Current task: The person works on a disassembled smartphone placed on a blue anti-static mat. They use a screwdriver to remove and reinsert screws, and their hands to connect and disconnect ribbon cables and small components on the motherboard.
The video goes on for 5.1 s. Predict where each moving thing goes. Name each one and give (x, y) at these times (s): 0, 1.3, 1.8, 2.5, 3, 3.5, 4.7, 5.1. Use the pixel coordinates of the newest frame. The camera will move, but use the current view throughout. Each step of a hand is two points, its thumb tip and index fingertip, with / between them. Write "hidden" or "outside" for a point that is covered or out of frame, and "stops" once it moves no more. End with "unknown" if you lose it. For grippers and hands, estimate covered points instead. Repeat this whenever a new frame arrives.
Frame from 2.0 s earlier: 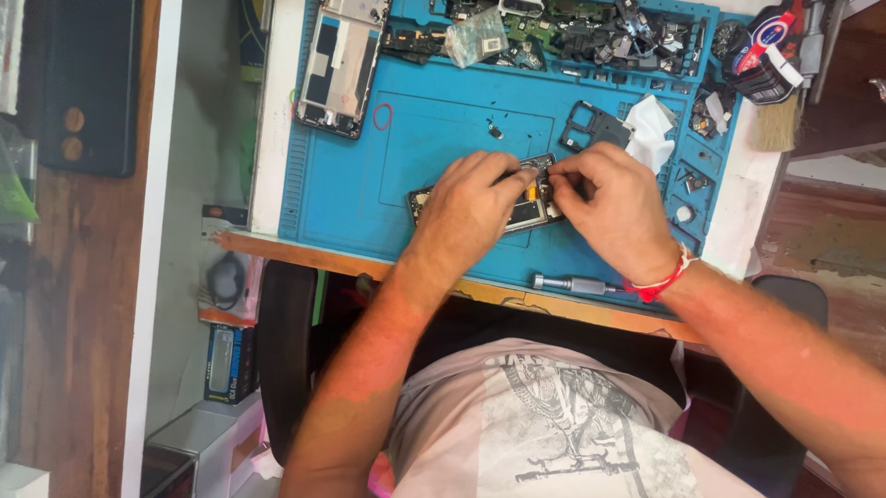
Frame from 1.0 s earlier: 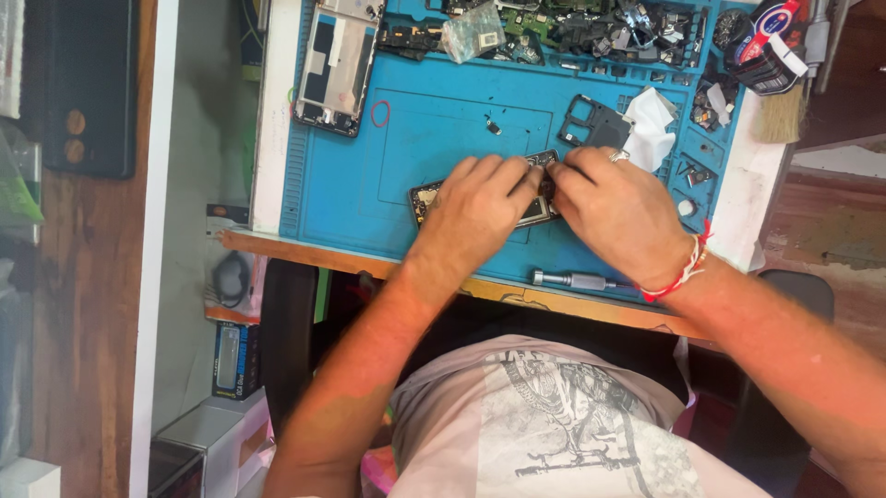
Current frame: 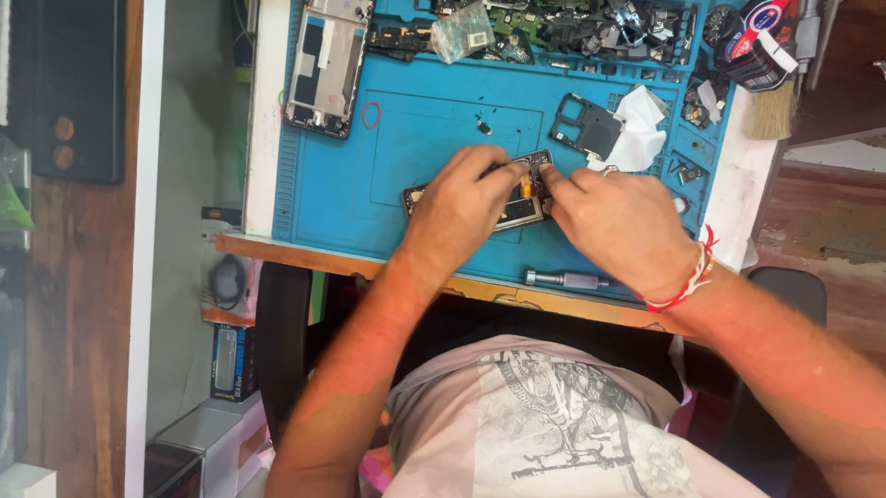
left hand: (510, 186)/(522, 166) (517, 191)/(525, 178) (515, 196)/(532, 169) (517, 203)/(530, 175) (523, 201)/(532, 176) (538, 210)/(535, 171) (513, 203)/(532, 173) (517, 204)/(532, 173)
right hand: (556, 204)/(550, 174) (555, 198)/(552, 178) (559, 200)/(550, 176) (563, 196)/(548, 178) (573, 194)/(549, 177) (574, 195)/(548, 178) (563, 190)/(546, 165) (551, 199)/(553, 175)

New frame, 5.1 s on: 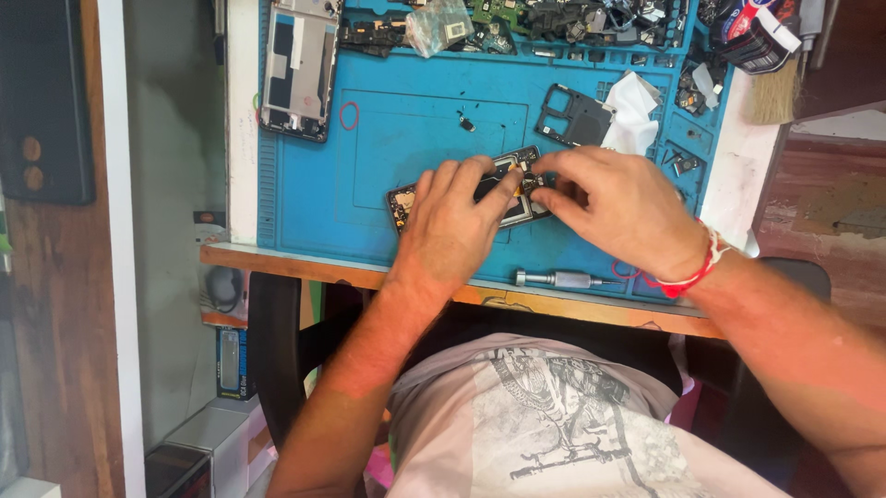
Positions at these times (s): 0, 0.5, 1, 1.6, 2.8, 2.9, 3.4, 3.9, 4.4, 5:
left hand: (505, 204)/(519, 171) (512, 206)/(519, 174) (513, 204)/(518, 171) (510, 202)/(514, 175) (528, 153)/(535, 151) (525, 152)/(536, 150) (516, 160)/(529, 154) (520, 158)/(525, 157) (516, 157)/(526, 156) (508, 184)/(520, 166)
right hand: (539, 198)/(541, 173) (554, 172)/(559, 159) (555, 168)/(557, 155) (557, 173)/(555, 155) (558, 156)/(560, 143) (556, 158)/(560, 143) (556, 167)/(558, 154) (556, 192)/(543, 177) stops

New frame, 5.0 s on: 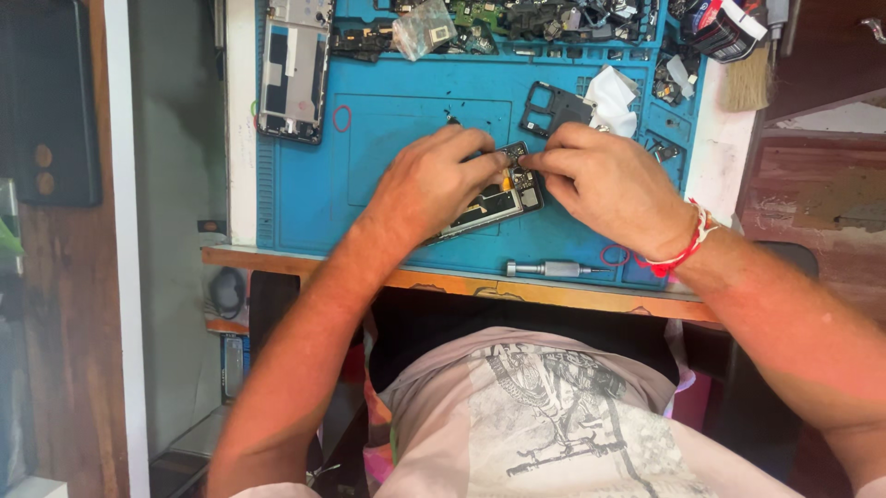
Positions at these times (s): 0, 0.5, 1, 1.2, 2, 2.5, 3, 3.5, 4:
right hand: (546, 181)/(528, 168) (543, 178)/(529, 165) (524, 183)/(524, 169) (518, 186)/(522, 174) (532, 169)/(530, 154) (529, 174)/(526, 150) (535, 176)/(528, 160) (532, 174)/(530, 158) (527, 175)/(526, 161)

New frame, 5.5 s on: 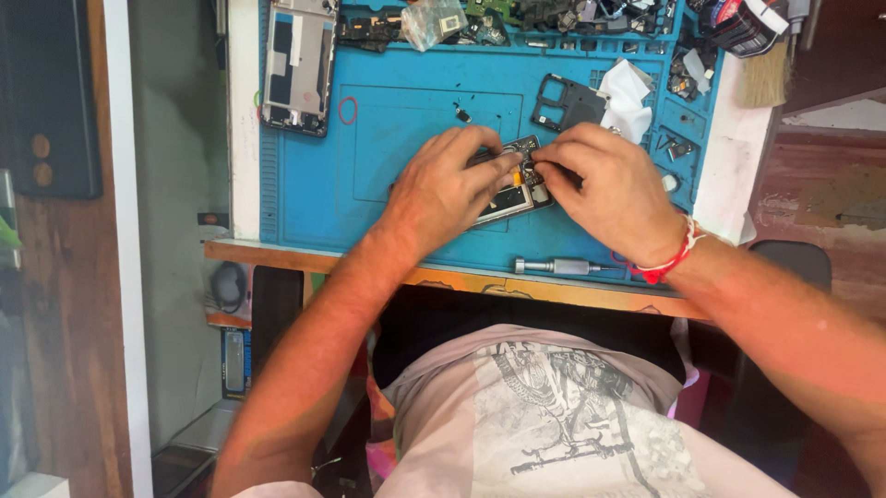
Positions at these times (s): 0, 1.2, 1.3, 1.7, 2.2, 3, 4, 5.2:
left hand: (505, 181)/(519, 157) (511, 191)/(523, 162) (513, 190)/(524, 161) (512, 193)/(527, 161) (513, 193)/(528, 160) (522, 196)/(530, 162) (521, 191)/(528, 150) (535, 228)/(525, 159)
right hand: (540, 170)/(538, 157) (540, 177)/(540, 160) (541, 168)/(541, 156) (573, 163)/(558, 152) (555, 201)/(546, 167) (554, 194)/(547, 154) (576, 174)/(544, 154) (579, 176)/(544, 153)

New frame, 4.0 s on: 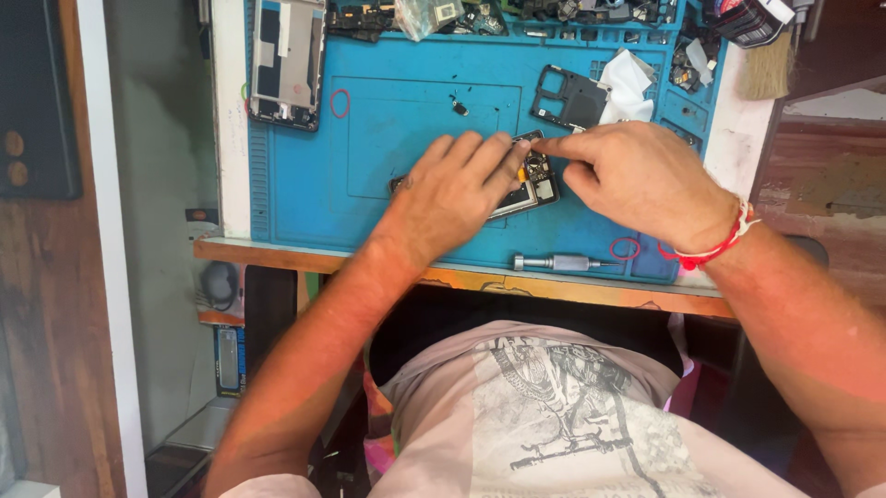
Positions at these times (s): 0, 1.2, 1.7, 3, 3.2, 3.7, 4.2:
left hand: (515, 185)/(522, 142) (530, 222)/(519, 152) (530, 214)/(516, 162) (534, 207)/(529, 151) (532, 211)/(526, 153) (516, 201)/(513, 147) (525, 204)/(521, 153)

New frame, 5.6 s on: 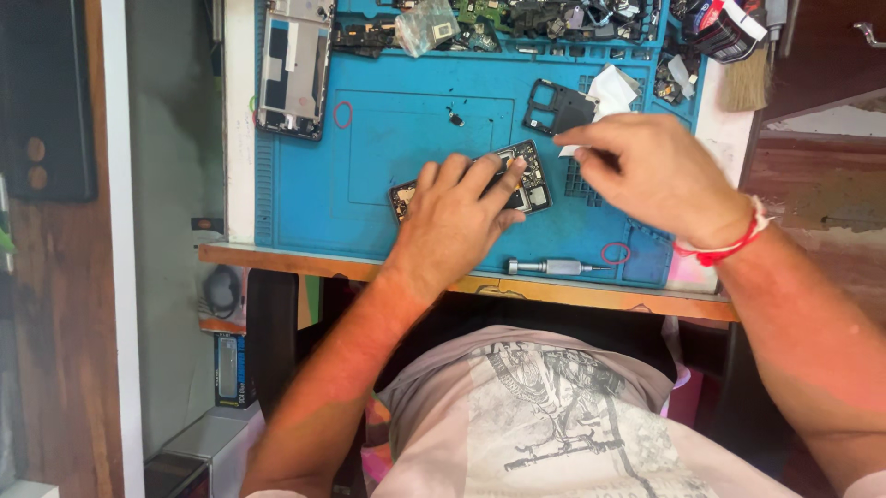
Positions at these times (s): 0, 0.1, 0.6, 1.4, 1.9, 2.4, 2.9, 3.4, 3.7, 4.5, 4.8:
silver precision screwdriver: (556, 267) (556, 267) (556, 267) (556, 267) (556, 267) (556, 267) (556, 267) (560, 266) (590, 158) (545, 56) (568, 96)
left hand: (519, 220)/(521, 163) (515, 217)/(520, 164) (527, 219)/(524, 162) (534, 209)/(528, 165) (534, 217)/(528, 164) (537, 230)/(527, 161) (521, 227)/(523, 167) (515, 232)/(516, 172) (514, 230)/(513, 170) (521, 228)/(518, 169) (521, 228)/(518, 168)
right hand: (580, 158)/(561, 142) (573, 167)/(548, 143) (564, 187)/(539, 161) (561, 184)/(538, 158) (570, 179)/(540, 155) (617, 122)/(592, 104) (613, 198)/(602, 186) (573, 283)/(573, 264) (593, 186)/(585, 160) (547, 83)/outside (567, 119)/(620, 39)

